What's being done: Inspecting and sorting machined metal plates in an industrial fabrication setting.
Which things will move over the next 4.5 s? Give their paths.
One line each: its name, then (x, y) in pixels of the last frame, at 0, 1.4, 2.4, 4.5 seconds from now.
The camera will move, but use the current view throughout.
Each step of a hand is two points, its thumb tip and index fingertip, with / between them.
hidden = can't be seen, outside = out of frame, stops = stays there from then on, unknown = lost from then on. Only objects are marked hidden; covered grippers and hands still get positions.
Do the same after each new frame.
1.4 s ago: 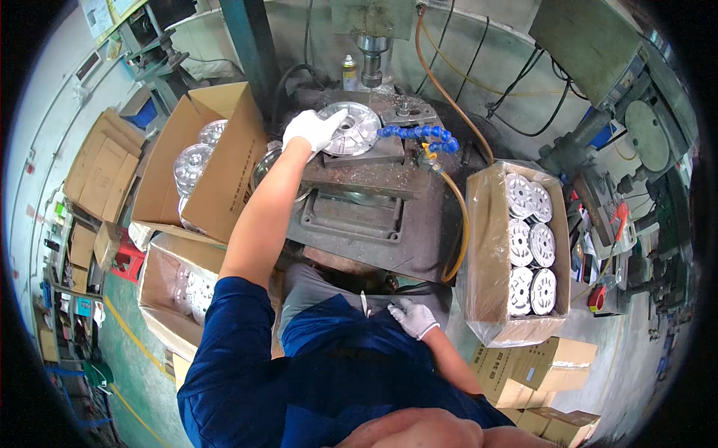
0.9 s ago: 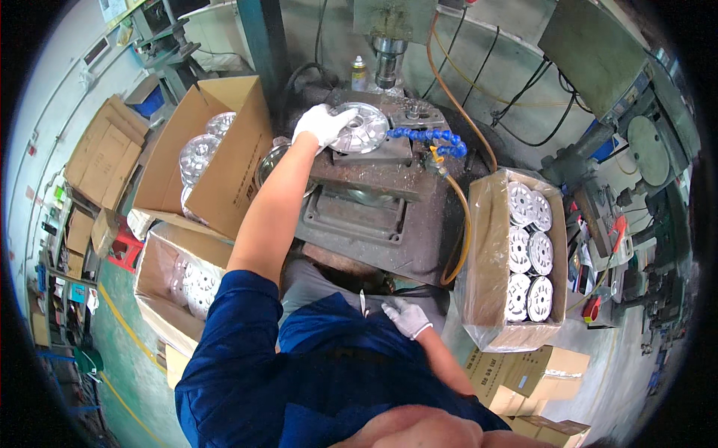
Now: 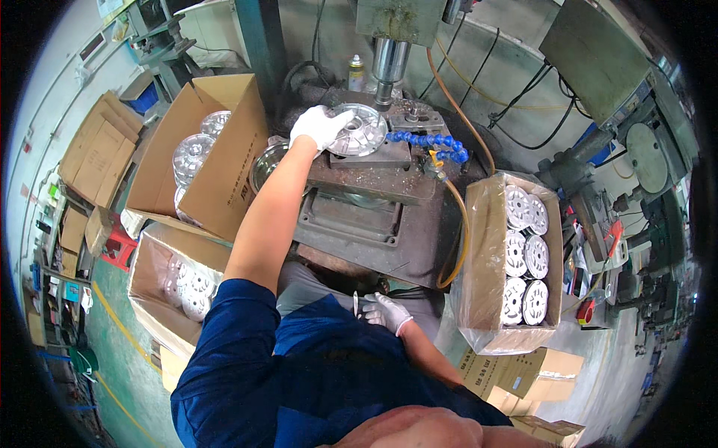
round machined metal plate: (356, 130) (354, 128) (286, 256) (518, 256)
left hand: (351, 117)/(329, 119) (352, 114)/(327, 116) (248, 234)/(253, 218) (206, 319)/(208, 311)
right hand: (377, 294)/(364, 298) (379, 292)/(366, 296) (364, 304)/(365, 284) (420, 303)/(419, 301)

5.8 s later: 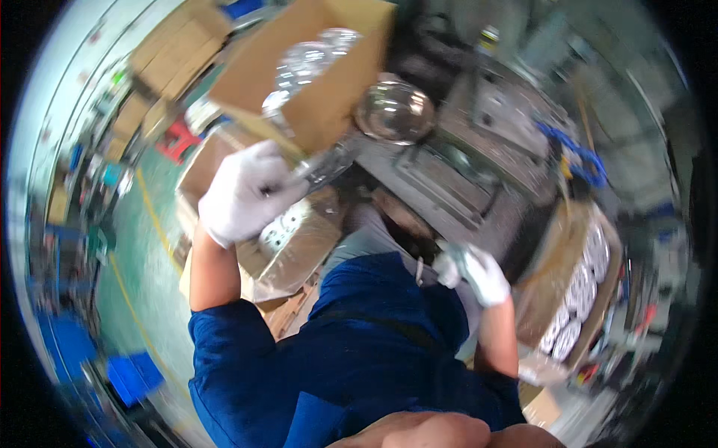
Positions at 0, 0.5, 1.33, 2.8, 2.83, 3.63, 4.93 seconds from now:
round machined metal plate: (320, 170) (491, 219) (478, 113) (492, 97) stops
left hand: (296, 194)/(278, 195) (463, 247)/(488, 182) (489, 105)/(469, 63) (496, 86)/(469, 74) stops
right hand: (464, 256)/(446, 248) (499, 239)/(501, 213) (454, 282)/(443, 279) (451, 277)/(446, 279) (451, 276)/(445, 278) (438, 266)/(422, 266) (439, 265)/(423, 264)

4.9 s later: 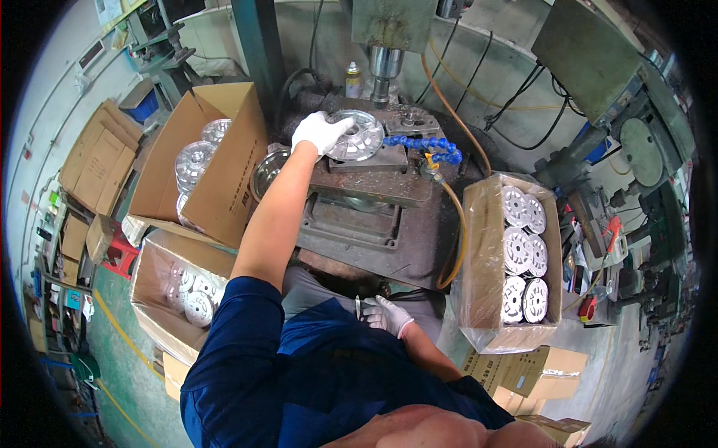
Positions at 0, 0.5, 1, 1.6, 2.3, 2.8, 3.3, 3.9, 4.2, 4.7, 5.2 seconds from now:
round machined metal plate: (353, 136) (329, 136) (325, 303) (522, 295) (519, 298) stops
round machined metal plate: hidden hidden hidden hidden hidden (202, 307) (199, 310) (211, 260) (335, 265) (357, 253) (333, 146)
left hand: (353, 123)/(329, 123) (303, 112)/(298, 114) (308, 281)/(312, 281) (329, 262)/(334, 274) (182, 281)/(190, 279) (211, 302)/(212, 309) (230, 297)/(227, 298) (183, 266)/(190, 262) (314, 274)/(319, 264) (356, 254)/(327, 199) (335, 130)/(313, 122)
right hand: (378, 296)/(364, 302) (378, 297)/(364, 301) (359, 317)/(362, 285) (537, 295)/(542, 289) (537, 287)/(535, 278) (431, 308)/(433, 304) (429, 302)/(429, 297) (389, 301)/(383, 303) (394, 249)/(348, 276) (383, 252)/(374, 236) (389, 302)/(381, 301)

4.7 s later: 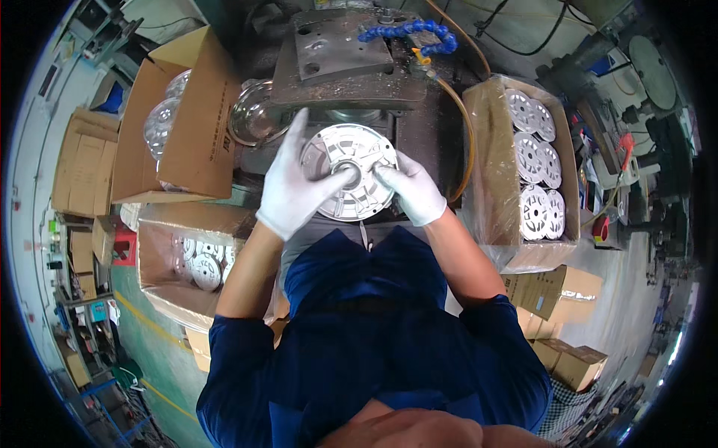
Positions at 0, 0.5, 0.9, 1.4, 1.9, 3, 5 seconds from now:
round machined metal plate: (349, 171) (305, 62) (329, 48) (326, 50) (329, 49) (329, 51) (361, 241)
left hand: (347, 173)/(305, 117) (303, 45)/(279, 44) (326, 37)/(294, 41) (323, 39)/(296, 45) (325, 38)/(302, 44) (324, 38)/(299, 46) (322, 221)/(329, 229)
right hand: (379, 167)/(367, 151) (396, 224)/(387, 224) (397, 232)/(393, 235) (390, 226)/(388, 227) (392, 216)/(377, 224) (394, 217)/(379, 224) (366, 248)/(361, 216)

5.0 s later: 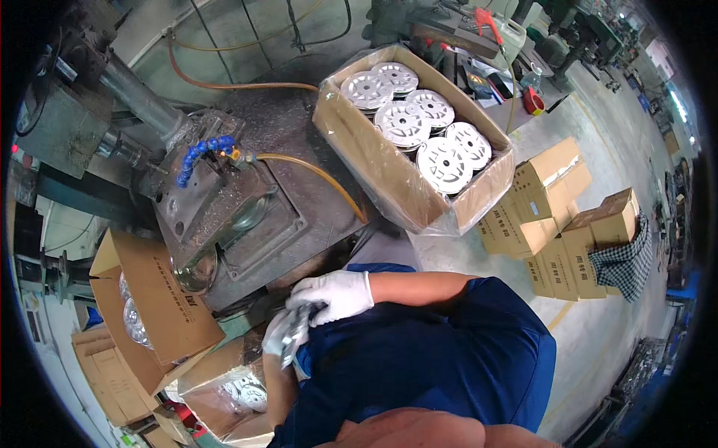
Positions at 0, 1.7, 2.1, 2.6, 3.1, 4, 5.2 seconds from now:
round machined metal plate: (294, 330) (392, 76) stops
round machined metal plate: hidden hidden (260, 392) (258, 390) (195, 405) (262, 265) (183, 192)
left hand: (287, 315)/(298, 315) (257, 403)/(248, 402) (271, 389)/(267, 393) (261, 396)/(261, 395) (199, 425)/(193, 415) (252, 324)/(199, 304) (172, 185)/(155, 199)
right hand: (320, 318)/(298, 298) (373, 251)/(374, 258) (358, 239)/(367, 245) (353, 239)/(358, 243) (335, 263)/(338, 265) (281, 265)/(273, 260) (344, 257)/(341, 259)

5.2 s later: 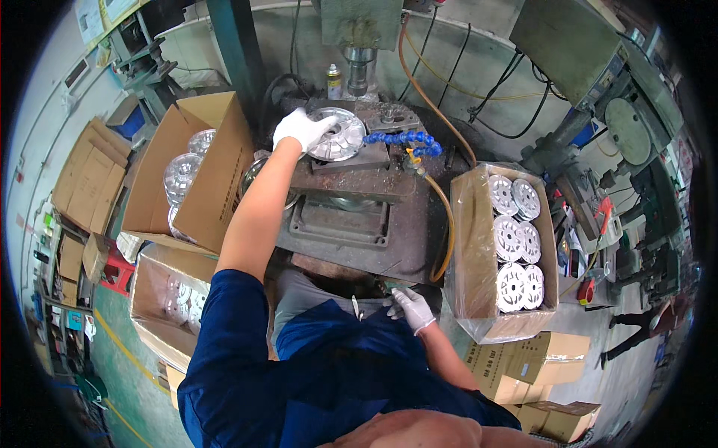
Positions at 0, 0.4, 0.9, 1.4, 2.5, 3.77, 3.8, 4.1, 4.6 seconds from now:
round machined metal plate: (334, 134) (336, 137) (309, 126) (307, 125) (334, 137) (323, 135) (321, 137) (263, 247) (368, 300)
left hand: (337, 122)/(304, 114) (339, 124)/(313, 130) (316, 111)/(303, 122) (314, 110)/(304, 119) (334, 123)/(311, 128) (297, 115)/(287, 118) (294, 118)/(285, 120) (261, 229)/(277, 225) (328, 275)/(338, 286)
right hand: (395, 291)/(388, 291) (385, 293)/(380, 292) (362, 289)/(355, 292) (370, 283)/(356, 287) (383, 292)/(369, 297) (388, 289)/(374, 294) (389, 289)/(375, 294) (386, 300)/(377, 292) (394, 299)/(395, 285)

